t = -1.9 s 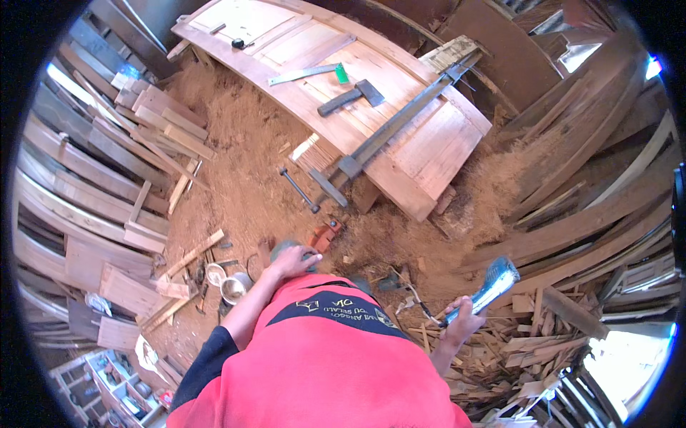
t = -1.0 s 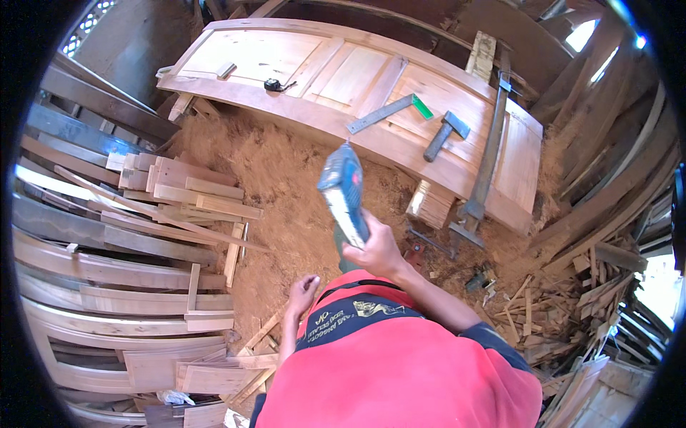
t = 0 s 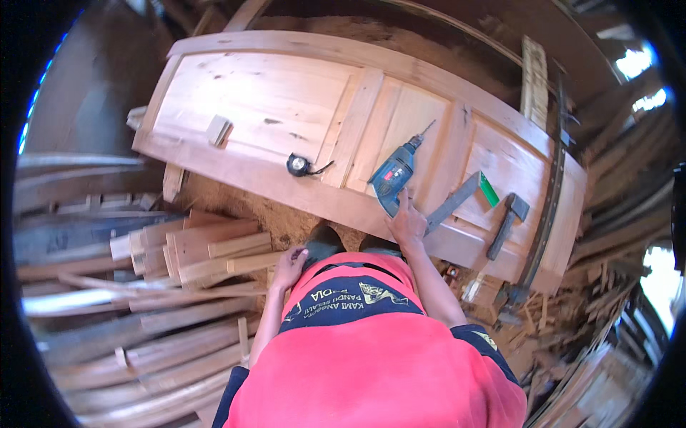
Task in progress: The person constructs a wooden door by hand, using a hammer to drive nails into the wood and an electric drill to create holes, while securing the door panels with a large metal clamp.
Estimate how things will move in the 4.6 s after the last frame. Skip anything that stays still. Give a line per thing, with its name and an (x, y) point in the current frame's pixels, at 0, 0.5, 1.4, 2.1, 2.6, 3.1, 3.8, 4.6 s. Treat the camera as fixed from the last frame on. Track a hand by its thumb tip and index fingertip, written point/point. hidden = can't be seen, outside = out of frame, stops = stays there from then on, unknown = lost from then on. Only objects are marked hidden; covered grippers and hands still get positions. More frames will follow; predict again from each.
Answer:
left hand: (306, 253)/(304, 250) (292, 174)/(294, 171) (334, 259)/(337, 251) (398, 312)/(417, 310) (499, 344)/(508, 337) (455, 338)/(457, 335) (452, 398)/(452, 395) outside
right hand: (387, 217)/(408, 190) (363, 199)/(384, 184) outside (367, 344)/(369, 342) (346, 331)/(346, 335) (365, 358)/(360, 357) outside outside

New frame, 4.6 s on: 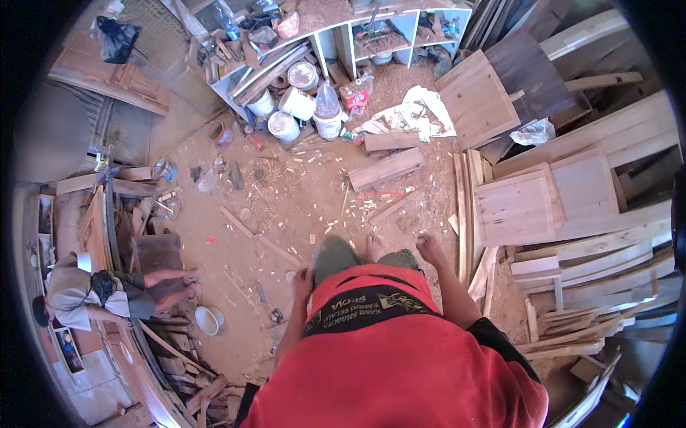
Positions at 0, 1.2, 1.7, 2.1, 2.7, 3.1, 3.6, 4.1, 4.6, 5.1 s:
clear plastic bag of pegs: (327, 103) (332, 88) (387, 186) (359, 335) (348, 326) (341, 320) (332, 313) (368, 415) outside outside
claw hammer with orange and black handle: (450, 291) (450, 291) (450, 291) (450, 291) (443, 289) (443, 286) (468, 312) (490, 384) (501, 379) outside
left hand: (310, 269)/(308, 270) (335, 86)/(332, 91) (375, 181)/(367, 197) (396, 285)/(396, 283) (433, 287)/(436, 283) (436, 282)/(440, 277) (472, 310)/(477, 304) (477, 396)/(474, 385) (496, 387)/(494, 378) outside
right hand: (416, 245)/(418, 237) (355, 217)/(359, 223) (364, 200)/(364, 205) (358, 328)/(349, 324) (296, 259)/(287, 256) (311, 249)/(304, 244) (324, 327)/(316, 320) (378, 426)/(373, 424) outside outside

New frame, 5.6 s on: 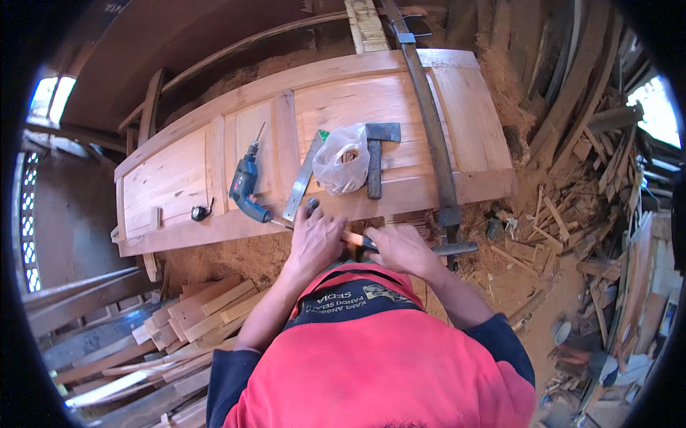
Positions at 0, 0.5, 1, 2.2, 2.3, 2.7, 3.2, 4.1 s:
claw hammer with orange and black handle: (352, 238) (407, 215) (418, 230) (470, 242) (469, 237) (467, 201) (480, 217) (511, 204)
bunch of small wooden pegs: hidden hidden hidden (317, 133) (322, 125) (425, 195) (448, 213) (463, 170)
left hand: (338, 237)/(334, 225) (341, 157)/(344, 155) (350, 148)/(356, 146) (325, 129)/(335, 128) (322, 112)/(336, 112) (435, 181)/(445, 186) (448, 220)/(449, 223) (466, 172)/(469, 167)
right hand: (368, 250)/(369, 228) (406, 256)/(413, 261) (405, 262)/(409, 260) (442, 261)/(445, 259) (441, 255)/(442, 255) (431, 214)/(436, 221) (442, 227)/(448, 236) (491, 227)/(492, 232)

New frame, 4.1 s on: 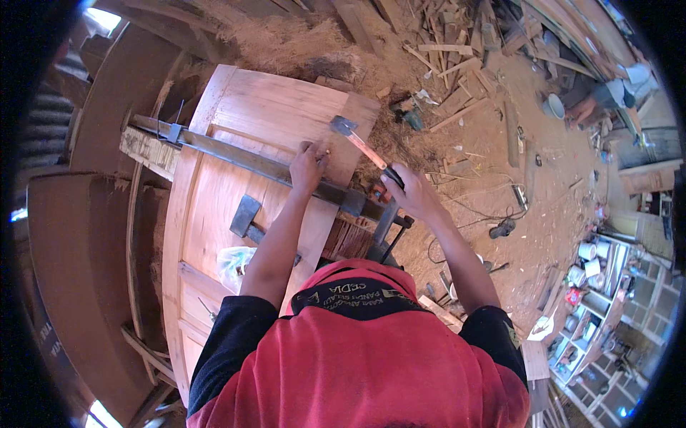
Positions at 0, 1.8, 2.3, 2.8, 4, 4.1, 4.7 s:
claw hammer with orange and black handle: (370, 153) (413, 145) (437, 172) (384, 124) (373, 131) stops
bunch of small wooden pegs: (320, 155) (329, 129) (338, 120) (334, 121) (349, 238) (341, 236) (264, 174)
left hand: (324, 154)/(321, 147) (331, 130)/(331, 126) (342, 120)/(340, 115) (337, 121)/(335, 115) (354, 239)/(359, 231) (346, 236)/(351, 229) (264, 170)/(266, 165)
right hand: (385, 180)/(393, 178) (418, 167)/(422, 172) (433, 194)/(435, 203) (392, 153)/(398, 152) (382, 148)/(388, 146) stops

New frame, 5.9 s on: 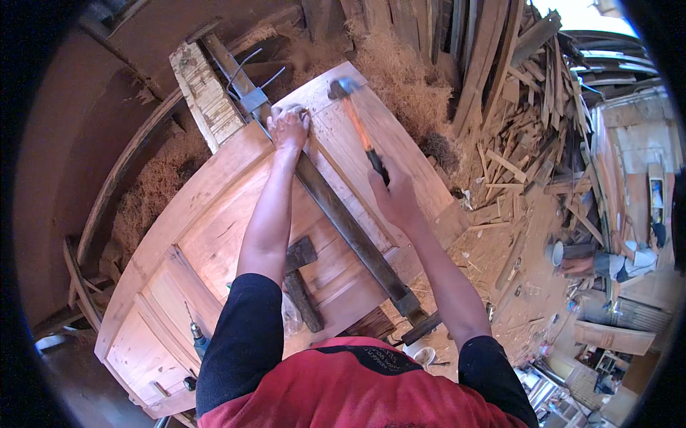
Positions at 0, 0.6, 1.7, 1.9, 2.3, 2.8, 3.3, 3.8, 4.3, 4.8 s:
claw hammer with orange and black handle: (359, 127) (343, 97) (396, 161) (396, 168) (404, 170) (391, 139) (373, 95) (414, 80) (376, 105) (367, 112)
bunch of small wooden pegs: (299, 114) hidden (322, 100) (318, 95) (329, 93) (341, 96) (332, 98) hidden hidden hidden
left hand: (307, 116)/(301, 106) (284, 135)/(283, 126) (334, 96)/(312, 79) (322, 94)/(310, 74) (336, 86)/(336, 89) (346, 91)/(343, 87) (338, 100)/(333, 92) (356, 131)/(312, 95) (364, 133)/(321, 97) (362, 132)/(324, 94)
right hand: (371, 168)/(376, 163) (342, 146)/(348, 140) (396, 191)/(397, 200) (396, 198)/(394, 208) (400, 201)/(399, 210) (393, 170)/(395, 173) (380, 130)/(388, 132) (390, 115)/(393, 116) (383, 133)/(391, 133) (380, 136)/(390, 141)

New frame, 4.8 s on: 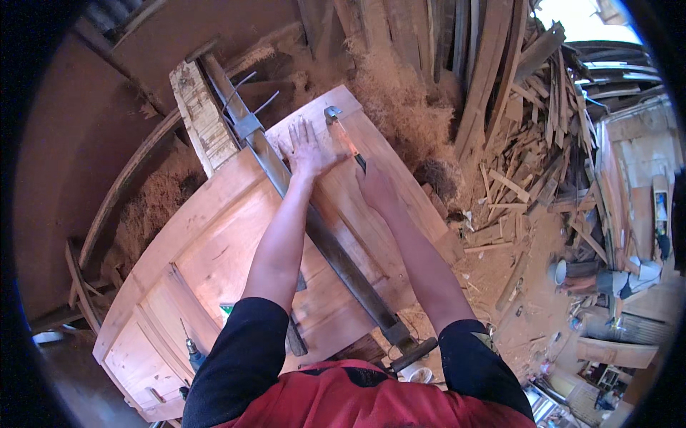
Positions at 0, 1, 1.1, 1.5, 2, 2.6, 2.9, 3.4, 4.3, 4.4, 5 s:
claw hammer with orange and black handle: (346, 138) (395, 238) stops
long metal bar clamp: (325, 242) (325, 242) (325, 242) (314, 243) (310, 242) (314, 246) (340, 263) (310, 242) (333, 259) (331, 258) (312, 237)
left hand: (344, 156)/(304, 118) (336, 326)/(333, 313) (355, 359)/(355, 348) (370, 327)/(379, 314) (395, 315)/(388, 308) (397, 320)/(387, 311) (395, 319)/(386, 308) (387, 311)/(386, 305) (437, 302)/(434, 298) (430, 303)/(425, 294) (227, 160)/(225, 150)
right hand: (360, 163)/(371, 167) (458, 306)/(458, 301) (446, 323)/(434, 326) (396, 343)/(375, 339) (379, 353)/(366, 355) (412, 323)/(402, 313) (480, 314)/(458, 311) (383, 361)/(372, 354) (396, 367)/(390, 360) (406, 364)/(406, 356) (396, 353)/(405, 338)

